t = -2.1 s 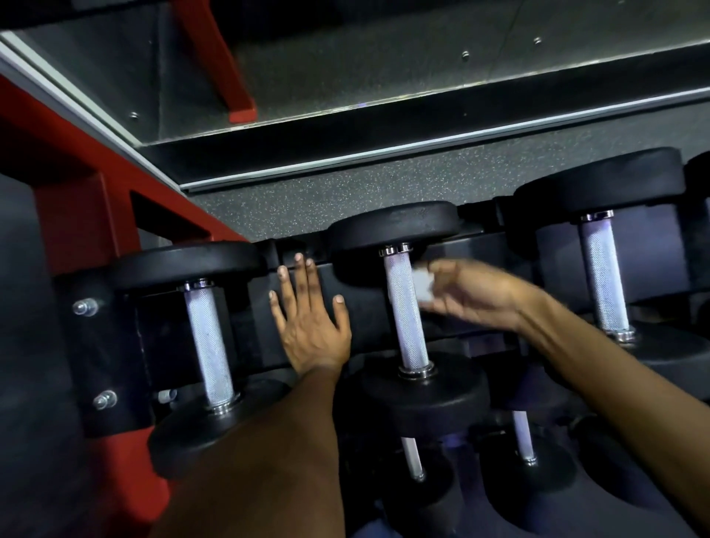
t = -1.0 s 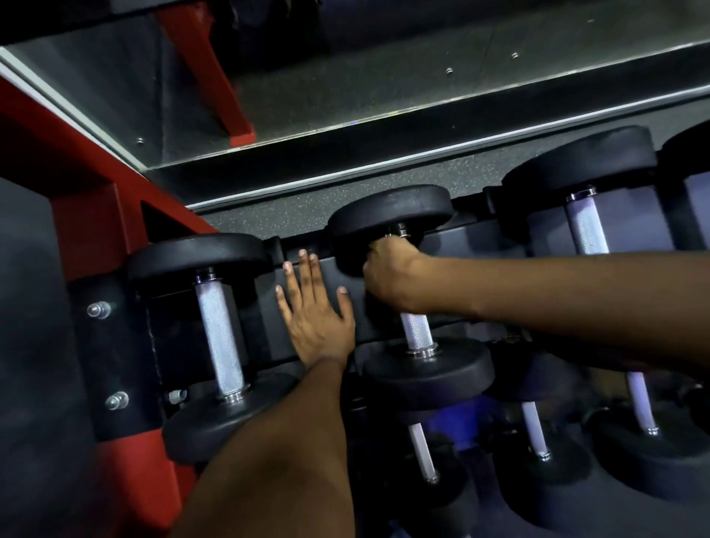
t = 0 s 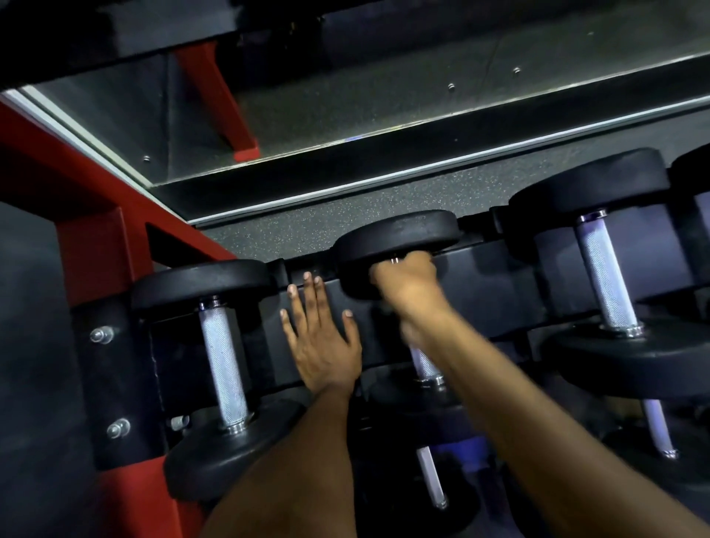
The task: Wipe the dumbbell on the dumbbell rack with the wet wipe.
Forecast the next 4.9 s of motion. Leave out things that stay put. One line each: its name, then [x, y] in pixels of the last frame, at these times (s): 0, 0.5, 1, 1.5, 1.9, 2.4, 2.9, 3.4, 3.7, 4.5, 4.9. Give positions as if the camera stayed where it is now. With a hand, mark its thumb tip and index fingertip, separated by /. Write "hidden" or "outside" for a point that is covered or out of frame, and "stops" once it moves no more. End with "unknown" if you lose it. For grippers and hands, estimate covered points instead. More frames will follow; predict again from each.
white wet wipe: [404, 305] [396, 269] [393, 269] [389, 268] [404, 274] [423, 281] [398, 292] [370, 304] [270, 385] [260, 397] [253, 409]
left hand: [341, 311]/[310, 280] [341, 311]/[311, 280] [341, 310]/[311, 280] [341, 310]/[311, 280] [341, 312]/[310, 280] [342, 312]/[311, 280] [344, 312]/[313, 280] [270, 370]/[254, 339] [144, 409]/[135, 393] [171, 364]/[138, 334] [170, 363]/[138, 335]
right hand: [371, 279]/[394, 270] [377, 273]/[395, 273] [413, 291]/[410, 295] [416, 284]/[395, 282] [416, 264]/[383, 273] [403, 282]/[400, 270] [383, 278]/[389, 270] [371, 315]/[358, 303] [277, 390]/[262, 379] [262, 412]/[237, 413] [259, 431]/[234, 421]

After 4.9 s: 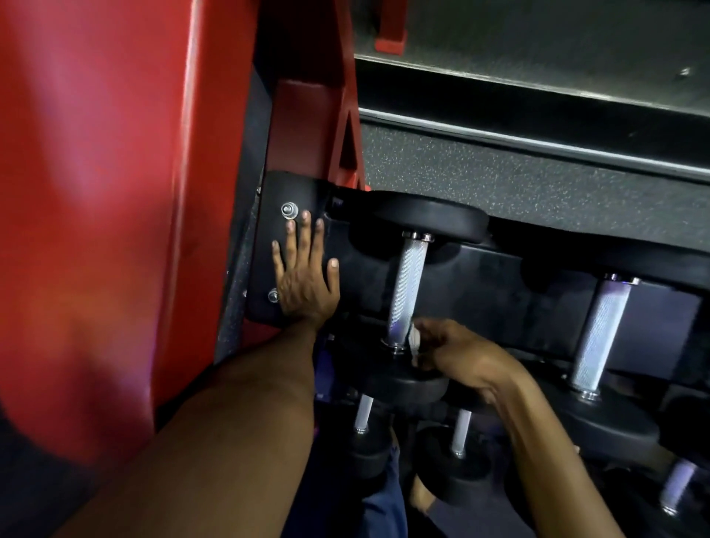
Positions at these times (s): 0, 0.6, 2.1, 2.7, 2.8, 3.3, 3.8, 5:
white wet wipe: [414, 342] [413, 334] [377, 326] [423, 307] [432, 262] [423, 299] [415, 320] [395, 275]
right hand: [415, 362]/[392, 343] [391, 355]/[392, 334] [412, 349]/[386, 327] [418, 299]/[412, 290] [429, 261]/[425, 253] [413, 323]/[407, 329] [410, 317]/[406, 313] [421, 311]/[406, 289]

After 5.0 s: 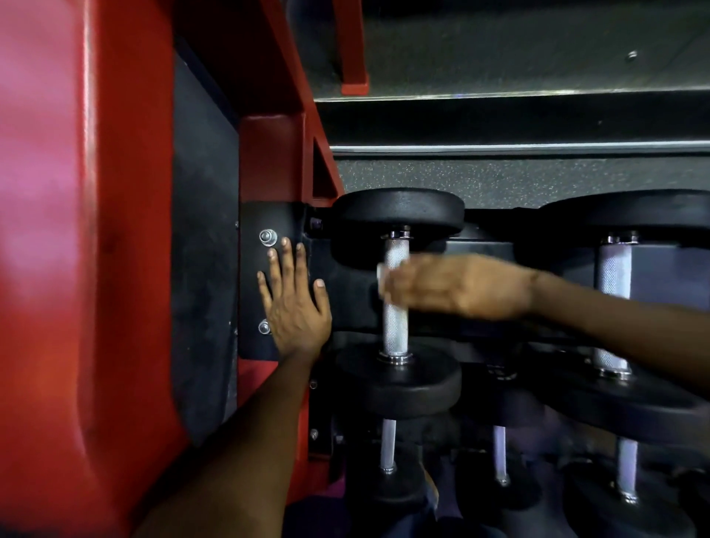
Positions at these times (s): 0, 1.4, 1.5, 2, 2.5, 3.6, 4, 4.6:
white wet wipe: [382, 278] hidden hidden [384, 335] [379, 262] [376, 251] [376, 245] [377, 237]
right hand: [414, 310]/[398, 293] [361, 317]/[362, 311] [365, 338]/[360, 336] [410, 339]/[378, 324] [400, 279]/[389, 265] [383, 249]/[393, 236] [354, 269]/[339, 266] [397, 260]/[387, 265]

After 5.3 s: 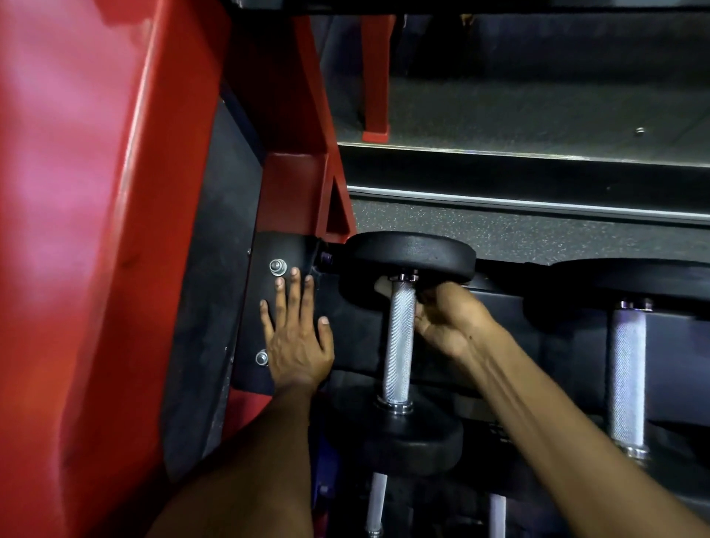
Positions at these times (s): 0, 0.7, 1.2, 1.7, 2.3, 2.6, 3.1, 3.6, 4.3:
white wet wipe: [384, 286] [418, 295] [453, 316] [569, 515] outside outside outside [414, 510] [400, 502]
left hand: [320, 318]/[302, 278] [321, 318]/[301, 278] [323, 318]/[307, 280] [308, 517]/[310, 464] outside outside [379, 525]/[370, 475] [395, 470]/[413, 444] [395, 477]/[412, 449]
right hand: [417, 300]/[409, 280] [400, 291]/[420, 286] [450, 310]/[455, 302] outside/[553, 483] outside outside outside [417, 513]/[413, 512] [398, 505]/[395, 496]

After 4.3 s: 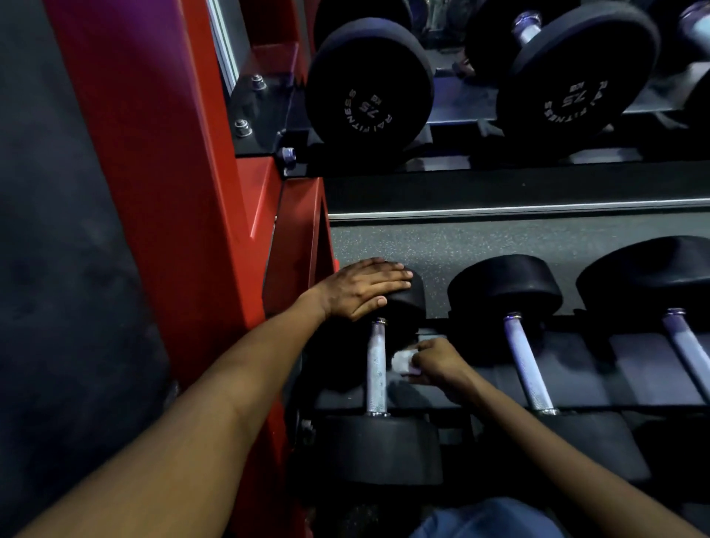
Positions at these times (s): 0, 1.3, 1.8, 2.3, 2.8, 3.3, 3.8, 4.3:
white wet wipe: [405, 362] hidden hidden [366, 356] [370, 413] [386, 416] [404, 419] [391, 336]
right hand: [404, 367]/[398, 356] [362, 395]/[355, 396] [398, 392]/[375, 399] [388, 370]/[370, 372] [375, 397]/[360, 400] [375, 386]/[369, 392] [424, 408]/[388, 413] [387, 350]/[379, 338]

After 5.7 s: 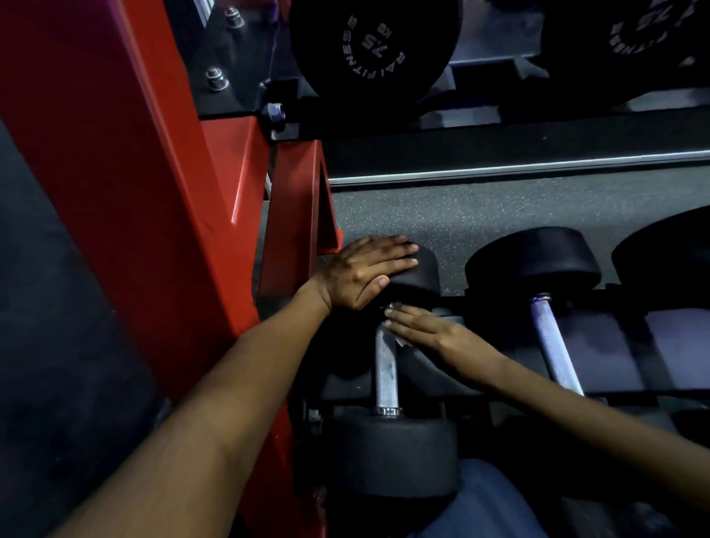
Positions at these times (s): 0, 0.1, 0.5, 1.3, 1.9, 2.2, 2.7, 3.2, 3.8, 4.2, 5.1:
white wet wipe: [397, 334] [377, 379] [370, 353] [421, 347] [401, 362] [391, 369] [372, 384] [405, 412] [372, 397] [466, 335] [582, 357]
left hand: [389, 268]/[408, 253] [390, 270]/[409, 253] [389, 267]/[408, 253] [388, 268]/[407, 253] [390, 268]/[408, 253] [389, 268]/[407, 253] [389, 269]/[408, 252] [389, 268]/[408, 253] [389, 268]/[406, 253] [412, 273]/[422, 255] [566, 252]/[583, 243]
right hand: [406, 349]/[390, 334] [401, 395]/[382, 369] [384, 381]/[389, 380] [424, 341]/[409, 343] [378, 323]/[375, 311] [378, 319]/[385, 312] [386, 379]/[371, 371] [425, 403]/[397, 403] [384, 404]/[387, 405] [476, 343]/[468, 341] [605, 366]/[585, 358]

